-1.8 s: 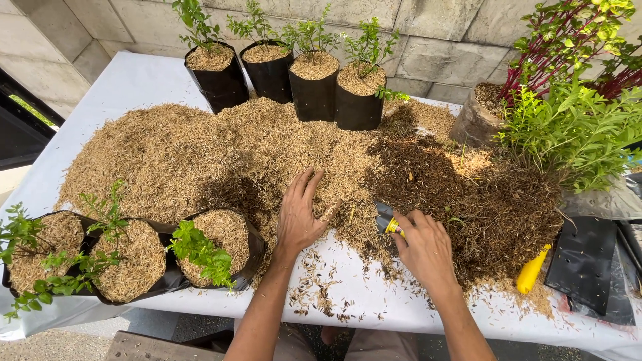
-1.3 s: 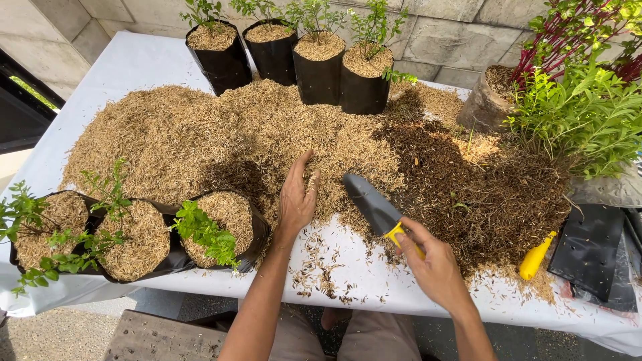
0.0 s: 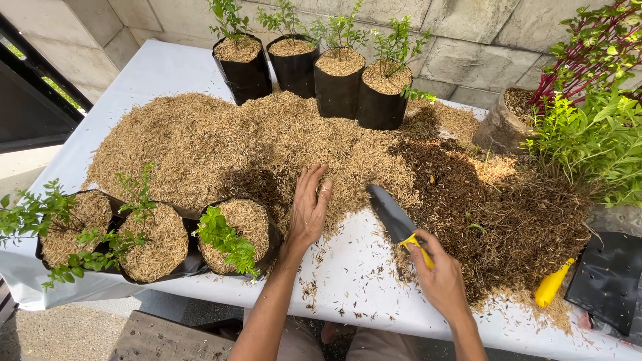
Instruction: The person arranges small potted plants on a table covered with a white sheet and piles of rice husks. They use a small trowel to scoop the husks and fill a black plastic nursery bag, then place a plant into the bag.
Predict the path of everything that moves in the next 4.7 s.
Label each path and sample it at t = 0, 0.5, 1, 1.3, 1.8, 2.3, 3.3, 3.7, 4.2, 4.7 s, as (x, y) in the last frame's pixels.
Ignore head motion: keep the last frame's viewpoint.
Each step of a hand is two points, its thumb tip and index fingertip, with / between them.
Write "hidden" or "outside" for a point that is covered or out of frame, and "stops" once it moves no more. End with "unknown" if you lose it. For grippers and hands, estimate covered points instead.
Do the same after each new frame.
garden trowel with yellow handle: (402, 230) (385, 227) (427, 209) (382, 194) (295, 145) (363, 170) (395, 193) (361, 202) (368, 212) (376, 223)
left hand: (326, 186)/(324, 165) (338, 197)/(328, 171) (339, 199)/(327, 173) (337, 203)/(326, 178) (332, 203)/(301, 174) (350, 208)/(316, 167) (334, 193)/(305, 163) (338, 201)/(314, 164) (334, 214)/(317, 177) (313, 204)/(308, 176)
right hand: (414, 251)/(415, 232) (392, 249)/(398, 230) (430, 233)/(444, 219) (388, 217)/(396, 200) (300, 159)/(296, 150) (374, 194)/(370, 170) (402, 211)/(409, 199) (366, 219)/(370, 205) (373, 228)/(380, 213) (382, 242)/(388, 225)

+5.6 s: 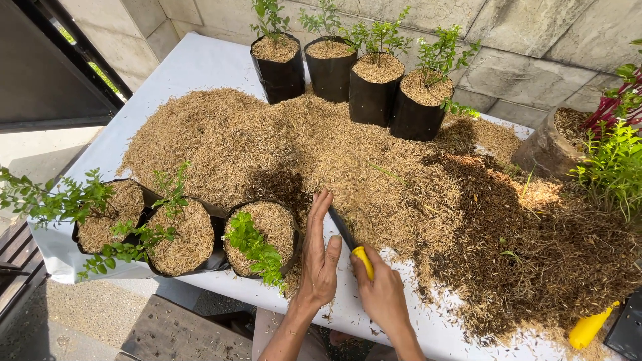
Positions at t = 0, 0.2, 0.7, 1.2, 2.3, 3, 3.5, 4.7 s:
garden trowel with yellow handle: (352, 243) (372, 227) (374, 207) (396, 148) (433, 232) (428, 301) (401, 217) (331, 130)
left hand: (334, 240)/(329, 196) (336, 246)/(330, 208) (348, 231)/(332, 195) (360, 171)/(337, 149) (391, 236)/(371, 191) (365, 197)/(357, 169) (347, 215)/(334, 185) (374, 223)/(339, 183)
right hand: (356, 258)/(360, 243) (377, 241)/(379, 228) (378, 225)/(379, 210) (404, 163)/(408, 151) (434, 250)/(446, 239) (444, 320)/(428, 291) (410, 232)/(411, 210) (338, 134)/(336, 132)

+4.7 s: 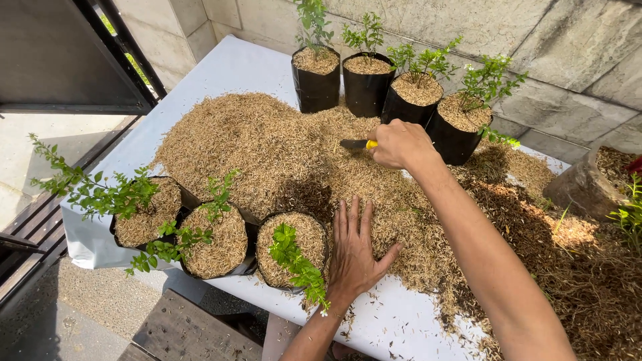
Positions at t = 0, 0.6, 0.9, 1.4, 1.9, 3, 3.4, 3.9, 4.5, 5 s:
garden trowel with yellow handle: (364, 145) (428, 241) (446, 247) (445, 253) stops
empty black plastic nursery bag: hidden hidden outside outside outside outside outside outside (502, 280) (446, 250)
left hand: (403, 245)/(370, 200) (387, 235)/(378, 201) (423, 246)/(405, 210) (423, 249)/(412, 214) outside outside outside outside (456, 265)/(473, 262) (402, 251)/(419, 240)
right hand: (371, 150)/(368, 148) (436, 261)/(435, 253) (450, 264)/(446, 259) outside outside outside outside outside (506, 300)/(506, 298) (460, 288)/(514, 269)

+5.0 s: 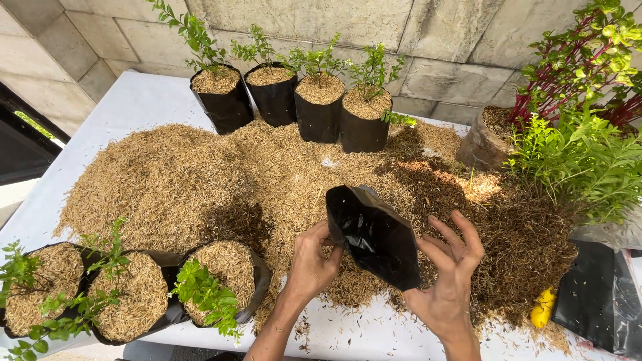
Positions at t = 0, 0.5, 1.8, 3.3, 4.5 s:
empty black plastic nursery bag: (373, 236) (382, 225) (374, 253) (356, 254) (368, 250)
left hand: (337, 247)/(349, 233) (325, 245)/(335, 216) (327, 240)/(327, 224) (315, 229)/(327, 236) (314, 229)/(330, 238)
right hand: (388, 269)/(423, 239) (387, 258)/(391, 248) (396, 241)/(381, 253) (357, 255)/(351, 267) (358, 255)/(346, 251)

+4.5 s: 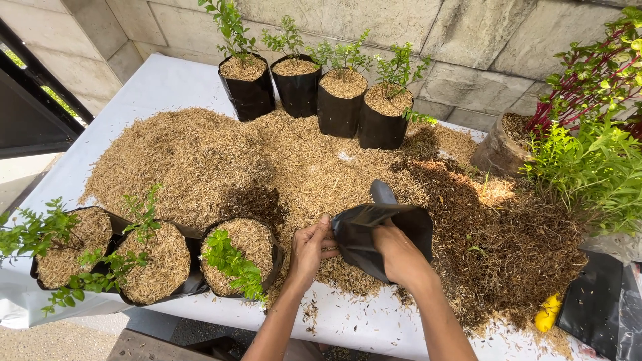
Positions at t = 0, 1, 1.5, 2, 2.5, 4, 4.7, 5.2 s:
empty black plastic nursery bag: (379, 239) (359, 232) (350, 239) (347, 227) (348, 241) (355, 239) (351, 243) (351, 254)
left hand: (326, 215)/(341, 226) (303, 219)/(317, 198) (313, 203)/(337, 201) (320, 193)/(331, 196) (314, 197)/(345, 210) (320, 218)/(342, 221) (319, 224)/(344, 227) (320, 224)/(344, 222)
right hand: (369, 242)/(358, 238) (344, 236)/(328, 216) (339, 253)/(325, 257) (341, 242)/(341, 242) (345, 248)/(332, 249) (405, 291)/(359, 249) (360, 269)/(357, 276) (342, 253)/(338, 246)

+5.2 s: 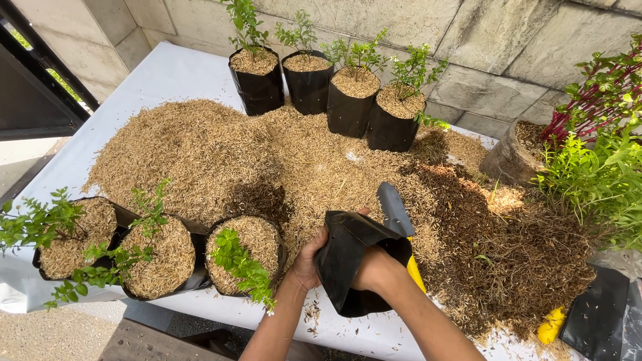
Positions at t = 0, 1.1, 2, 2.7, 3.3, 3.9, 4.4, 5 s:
garden trowel with yellow handle: (402, 231) (402, 231) (402, 231) (401, 234) (449, 262) (399, 287) stops
empty black plastic nursery bag: (356, 259) (363, 242) (363, 220) (357, 205) (352, 203) (336, 191) (339, 190) (333, 195)
thin green grass stem: hidden hidden hidden hidden hidden hidden (405, 238) (472, 217)
left hand: (326, 227)/(350, 226) (298, 213)/(353, 214) (336, 221)/(329, 201) (326, 204)/(322, 181) (325, 178)/(318, 162) (310, 176)/(303, 172) (308, 177)/(300, 171) (314, 189)/(304, 181)
right hand: (348, 257)/(343, 250) (403, 208)/(406, 227) (387, 229)/(399, 240) (394, 253)/(414, 235) (470, 290)/(469, 264) (403, 305)/(411, 286) (411, 232)/(408, 232) (511, 226)/(514, 219)

